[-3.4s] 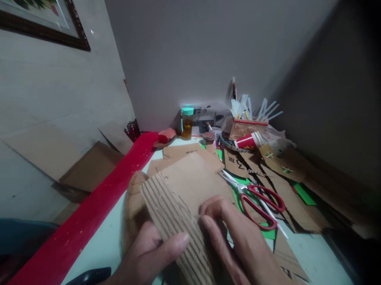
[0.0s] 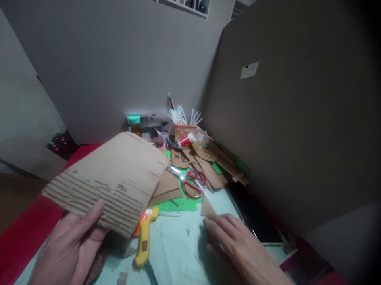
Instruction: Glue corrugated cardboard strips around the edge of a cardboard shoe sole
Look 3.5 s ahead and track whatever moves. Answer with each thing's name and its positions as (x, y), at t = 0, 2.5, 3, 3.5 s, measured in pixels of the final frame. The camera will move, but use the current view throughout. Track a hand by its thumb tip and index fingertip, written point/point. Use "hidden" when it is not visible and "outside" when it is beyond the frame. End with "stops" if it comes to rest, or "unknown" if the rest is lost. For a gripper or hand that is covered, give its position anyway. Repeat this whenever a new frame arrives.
partly peeled corrugated cardboard sheet: (110, 182) hidden hidden (121, 184)

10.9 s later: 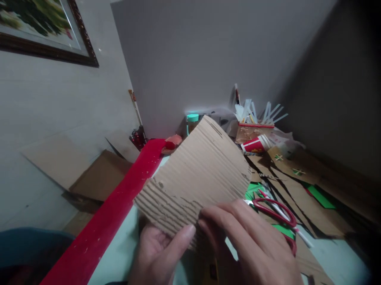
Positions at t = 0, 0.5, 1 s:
partly peeled corrugated cardboard sheet: (195, 180) (195, 188) (205, 198)
left hand: (195, 220)/(194, 210) (200, 226)/(200, 220) (197, 229)/(192, 208)
right hand: (208, 223)/(202, 214) (221, 228)/(202, 219) (225, 220)/(219, 225)

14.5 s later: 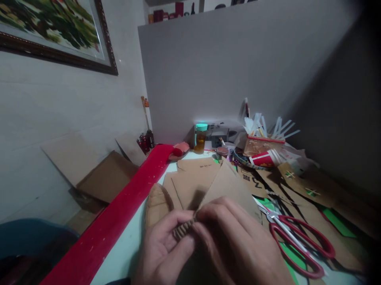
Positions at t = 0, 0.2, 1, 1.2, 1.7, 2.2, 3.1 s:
partly peeled corrugated cardboard sheet: (219, 204) (221, 200) (214, 210) (212, 213) (213, 217) (206, 212) (203, 202)
left hand: (200, 230)/(201, 222) (202, 233)/(203, 230) (199, 230)/(203, 233) (199, 229)/(201, 227) (190, 210)/(188, 207) (177, 198)/(174, 192) (185, 207)/(179, 198)
right hand: (203, 224)/(199, 228) (209, 229)/(198, 229) (212, 215)/(212, 227) (213, 211)/(214, 222) (219, 206)/(220, 206) (214, 220)/(209, 219) (220, 214)/(213, 225)

